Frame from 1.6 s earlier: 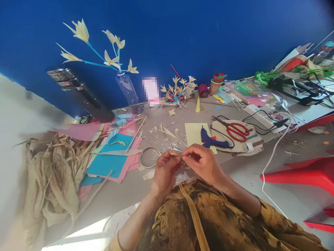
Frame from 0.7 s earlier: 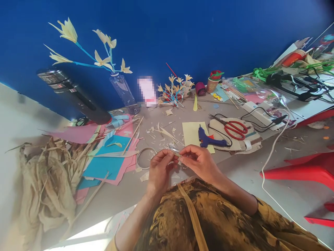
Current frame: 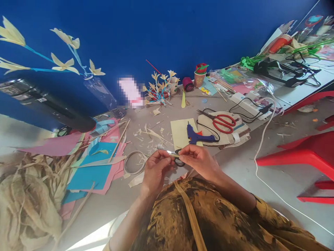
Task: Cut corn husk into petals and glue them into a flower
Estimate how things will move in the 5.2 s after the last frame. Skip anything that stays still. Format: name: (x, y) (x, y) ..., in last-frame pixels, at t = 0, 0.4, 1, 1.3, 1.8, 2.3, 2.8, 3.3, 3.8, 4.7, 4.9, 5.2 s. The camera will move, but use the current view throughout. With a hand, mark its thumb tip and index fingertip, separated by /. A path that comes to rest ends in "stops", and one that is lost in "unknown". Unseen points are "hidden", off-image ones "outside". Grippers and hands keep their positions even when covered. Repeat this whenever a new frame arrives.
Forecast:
blue hot glue gun: (195, 137) (195, 137) (195, 137) (195, 137) (195, 137) (195, 137) (195, 137) (194, 136) (195, 131) (216, 116) (207, 132) (198, 139)
thin wire stem with yellow wrapped tip: (174, 155) (177, 153) (180, 152) (180, 152) (180, 153) (180, 153) (176, 153) (167, 144) (166, 135) (176, 135) stops
left hand: (172, 158)/(169, 157) (175, 153)/(171, 155) (180, 153)/(177, 152) (180, 154)/(178, 155) (179, 154)/(178, 155) (179, 154)/(178, 154) (177, 152)/(175, 153) (168, 144)/(166, 145) (166, 135)/(163, 137) (176, 136)/(173, 137) (176, 134)/(173, 136) (176, 133)/(175, 135)
right hand: (180, 157)/(179, 157) (186, 150)/(185, 152) (185, 152)/(185, 157) (187, 152)/(187, 158) (189, 153)/(187, 157) (189, 153)/(187, 157) (197, 142)/(193, 138) (199, 141)/(197, 135) (201, 136)/(198, 130) (221, 120)/(210, 121) (209, 139)/(202, 141) (199, 148)/(197, 146)

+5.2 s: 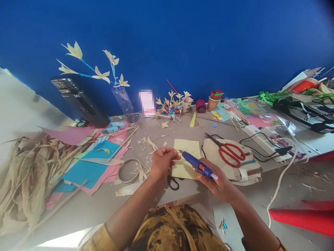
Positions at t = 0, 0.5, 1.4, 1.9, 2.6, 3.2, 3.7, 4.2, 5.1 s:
blue hot glue gun: (198, 165) (197, 164) (200, 163) (198, 164) (197, 164) (202, 161) (197, 161) (190, 158) (190, 158)
thin wire stem with yellow wrapped tip: (177, 152) (177, 152) (177, 152) (177, 153) (177, 152) (171, 149) (159, 145) (166, 163) (166, 167)
left hand: (178, 151)/(176, 153) (179, 152)/(177, 153) (179, 152)/(176, 154) (178, 152)/(176, 154) (178, 151)/(176, 154) (170, 149)/(167, 151) (156, 149)/(152, 149) (162, 162)/(158, 164) (159, 168)/(162, 169)
right hand: (198, 174)/(196, 172) (197, 172)/(197, 173) (199, 171)/(201, 173) (197, 172)/(200, 174) (197, 171)/(201, 173) (202, 169)/(202, 165) (205, 169)/(200, 161) (193, 166)/(191, 165) (175, 163)/(175, 166)

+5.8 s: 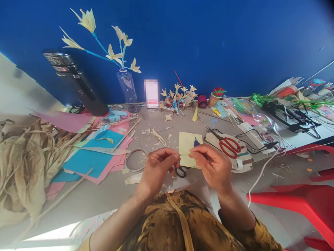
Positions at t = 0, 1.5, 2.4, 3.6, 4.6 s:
right hand: (193, 153)/(191, 156) (196, 153)/(193, 153) (185, 157)/(185, 161) (184, 159)/(183, 161) (181, 158)/(180, 157)

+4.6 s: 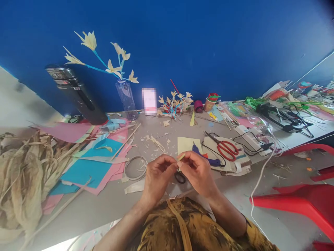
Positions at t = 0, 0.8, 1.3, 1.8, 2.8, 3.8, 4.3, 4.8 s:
thin wire stem with yellow wrapped tip: (178, 161) (166, 167) (176, 160) (175, 159) (145, 139) (140, 142) (144, 142) (151, 145)
left hand: (178, 163)/(176, 166) (167, 167)/(164, 168) (176, 164)/(174, 165) (175, 163)/(174, 165) (147, 145)/(143, 148) (143, 144)/(140, 146) (146, 146)/(142, 148) (152, 148)/(149, 151)
right hand: (180, 163)/(179, 162) (178, 190)/(178, 195) (182, 160)/(180, 162) (176, 156)/(178, 162) (183, 164)/(186, 176) (193, 163)/(194, 169) (208, 158)/(208, 162) (183, 128)/(181, 130)

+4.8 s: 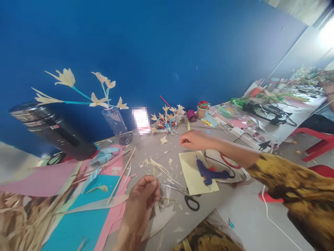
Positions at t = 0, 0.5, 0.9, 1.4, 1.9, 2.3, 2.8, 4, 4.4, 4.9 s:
thin wire stem with yellow wrapped tip: (155, 176) (155, 176) (158, 174) (164, 178) (159, 186) (161, 195) (161, 193) (159, 189) (160, 189) (161, 191)
small corn husk petal: (164, 140) (164, 140) (163, 142) (166, 143) (158, 175) (161, 187) (162, 183) (160, 181) (161, 181) (163, 182)
left hand: (158, 180)/(154, 183) (157, 180)/(155, 183) (160, 178)/(158, 183) (165, 180)/(164, 179) (159, 179)/(158, 183) (163, 189)/(160, 193) (161, 188)/(160, 189) (158, 185)/(156, 188) (159, 185)/(157, 188) (160, 185)/(160, 189)
right hand: (185, 145)/(183, 147) (163, 141)/(160, 139) (164, 142)/(164, 140) (165, 145)/(167, 144) (160, 177)/(163, 173) (160, 185)/(167, 184) (162, 181)/(168, 180) (170, 181)/(169, 182) (165, 183)/(167, 180) (165, 181)/(168, 181)

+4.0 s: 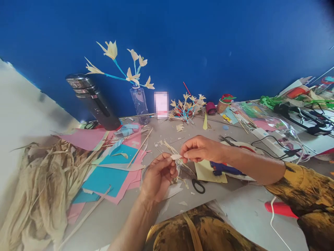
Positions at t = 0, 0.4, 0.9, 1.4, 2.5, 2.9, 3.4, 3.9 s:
thin wire stem with yellow wrapped tip: (174, 163) (175, 163) (176, 165) (177, 164) (183, 174) (185, 173) (189, 178) (189, 177)
small corn husk petal: (176, 157) (177, 157) (178, 158) (177, 159) (185, 167) (186, 167) (191, 178) (191, 174)
left hand: (173, 159)/(171, 162) (175, 159)/(171, 162) (176, 159)/(174, 163) (173, 158)/(175, 165) (185, 168)/(183, 175) (187, 171)/(185, 174) (194, 181)/(189, 182) (192, 177)/(189, 178)
right hand: (185, 159)/(183, 160) (180, 159)/(181, 157) (180, 158)/(182, 159) (188, 160)/(184, 163) (190, 160)/(188, 172) (189, 161)/(189, 169) (191, 173)/(191, 173) (193, 169)/(194, 168)

